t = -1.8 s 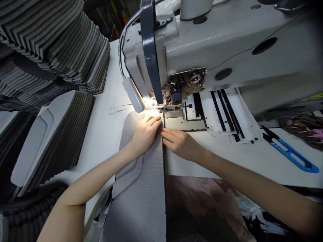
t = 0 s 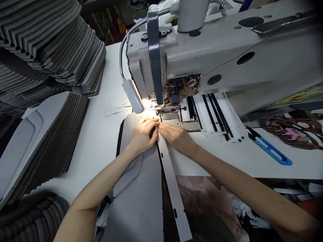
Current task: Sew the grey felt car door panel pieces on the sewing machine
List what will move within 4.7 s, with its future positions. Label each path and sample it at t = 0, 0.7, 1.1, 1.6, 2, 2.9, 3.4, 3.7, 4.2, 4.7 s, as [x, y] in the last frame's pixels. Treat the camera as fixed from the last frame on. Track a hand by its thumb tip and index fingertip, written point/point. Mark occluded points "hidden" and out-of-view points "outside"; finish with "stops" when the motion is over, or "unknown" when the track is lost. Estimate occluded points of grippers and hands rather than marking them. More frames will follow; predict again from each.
long grey felt panel: [139, 178] [140, 175] [139, 168] [140, 165] [139, 159] [131, 132] [130, 125] [129, 125] [129, 123] [129, 121]
white strip with black edge: [172, 182] [162, 171] [162, 161] [161, 148] [160, 136] [159, 119] [159, 115] stops
left hand: [157, 128]/[161, 126] [156, 128]/[161, 125] [158, 125]/[161, 126] [159, 127]/[162, 128] [160, 125]/[161, 128] [159, 128]/[162, 128] [160, 124]/[161, 127] [160, 127]/[161, 130] [159, 122]/[159, 126] [158, 126]/[161, 128]
right hand: [161, 132]/[156, 133] [165, 154]/[158, 134] [165, 147]/[157, 130] [163, 139]/[160, 128] [165, 150]/[159, 133] [165, 148]/[166, 126] [162, 145]/[167, 122] [163, 138]/[166, 116] [162, 131]/[164, 114] [161, 136]/[161, 139]

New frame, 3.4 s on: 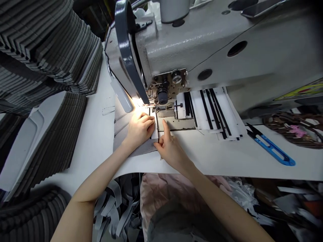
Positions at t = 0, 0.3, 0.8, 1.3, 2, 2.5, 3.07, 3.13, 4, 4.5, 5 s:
long grey felt panel: [124, 124] [123, 124] [124, 122] [123, 120] [124, 119] [123, 119] [121, 114] [121, 114] hidden hidden hidden
left hand: [154, 123]/[155, 126] [154, 125]/[156, 128] [153, 120]/[154, 124] [152, 125]/[156, 127] [148, 126]/[156, 125] [149, 118]/[155, 117] [145, 114]/[151, 116] [145, 113]/[151, 115] unknown
right hand: [157, 143]/[162, 120] [158, 137]/[161, 114] [157, 129]/[159, 112] [155, 135]/[157, 137] [158, 134]/[157, 138] [161, 127]/[155, 127] [161, 125]/[153, 120] [161, 125]/[154, 122] [159, 125]/[154, 124] [170, 164]/[171, 148] unknown

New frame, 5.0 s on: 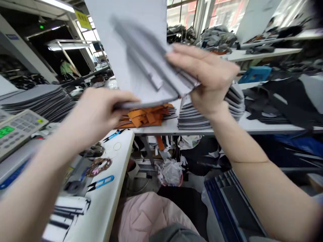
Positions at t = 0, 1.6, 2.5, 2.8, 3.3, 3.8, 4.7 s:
right hand: [180, 64]/[166, 58] outside outside outside outside outside [64, 233]/[69, 221]

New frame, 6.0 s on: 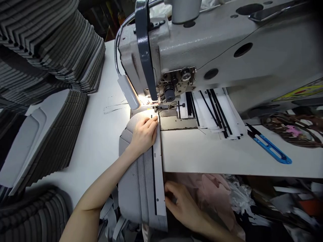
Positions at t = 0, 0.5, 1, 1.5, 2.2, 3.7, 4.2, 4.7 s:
short rounded grey felt panel with black face: [139, 171] [140, 164] [138, 149] [137, 139] [135, 132] [133, 120] [133, 117] [131, 113]
white strip with black edge: [158, 165] [159, 157] [159, 152] [157, 144] [156, 134] [155, 114] [156, 114] hidden
left hand: [156, 127]/[160, 126] [157, 121]/[158, 122] [157, 152]/[165, 142] [157, 144]/[165, 134] [156, 129]/[161, 122] [156, 125]/[160, 122] [155, 122]/[158, 124] [151, 117]/[159, 116]
right hand: [166, 195]/[164, 200] [169, 189]/[163, 162] [167, 183]/[163, 160] [164, 173]/[157, 154] [158, 169]/[157, 147] [159, 138]/[160, 118] [161, 128]/[158, 126] [162, 126]/[158, 127]

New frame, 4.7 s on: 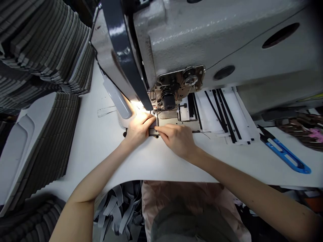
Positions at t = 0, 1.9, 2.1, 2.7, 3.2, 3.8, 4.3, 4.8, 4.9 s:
short rounded grey felt panel with black face: [126, 118] hidden [102, 124] [110, 174] [101, 219] [102, 185] [113, 131] [116, 128] [116, 128]
orange leather strip: hidden hidden [139, 146] [118, 150] [132, 140] [147, 129] hidden hidden hidden
white strip with black edge: hidden hidden [121, 120] [145, 210] [116, 227] hidden hidden hidden hidden
long grey felt panel: hidden outside outside outside [14, 210] [130, 211] [130, 195] [132, 186] [132, 187]
right hand: [161, 130]/[157, 131] [160, 140]/[157, 132] [144, 154]/[140, 136] [105, 147]/[97, 128] [103, 143]/[108, 139] [148, 149]/[146, 151] [155, 148]/[155, 150] [160, 144]/[157, 147] [160, 144]/[158, 147]

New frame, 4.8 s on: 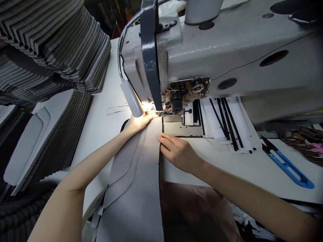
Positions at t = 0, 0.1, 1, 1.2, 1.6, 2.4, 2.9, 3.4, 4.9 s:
short rounded grey felt panel with black face: [124, 125] [124, 125] [119, 143] [120, 142] [119, 139] [118, 140] [120, 140] [120, 136] [118, 140]
long grey felt panel: [134, 182] [134, 182] [135, 181] [136, 180] [135, 185] [134, 192] [134, 188] [135, 184] [136, 159]
white strip with black edge: hidden hidden hidden hidden hidden [168, 192] [158, 186] [162, 173] [160, 136]
left hand: [156, 114]/[154, 113] [156, 114]/[154, 113] [153, 128]/[163, 122] [153, 128]/[162, 122] [152, 128]/[163, 123] [154, 131]/[161, 130] [155, 134]/[162, 132] [158, 127]/[162, 128] [161, 126]/[161, 129]
right hand: [164, 144]/[161, 147] [164, 144]/[161, 147] [177, 129]/[175, 132] [213, 108]/[212, 110] [211, 110]/[212, 113] [165, 142]/[162, 144] [163, 155]/[159, 138] [166, 154]/[159, 136] [164, 155]/[162, 134]

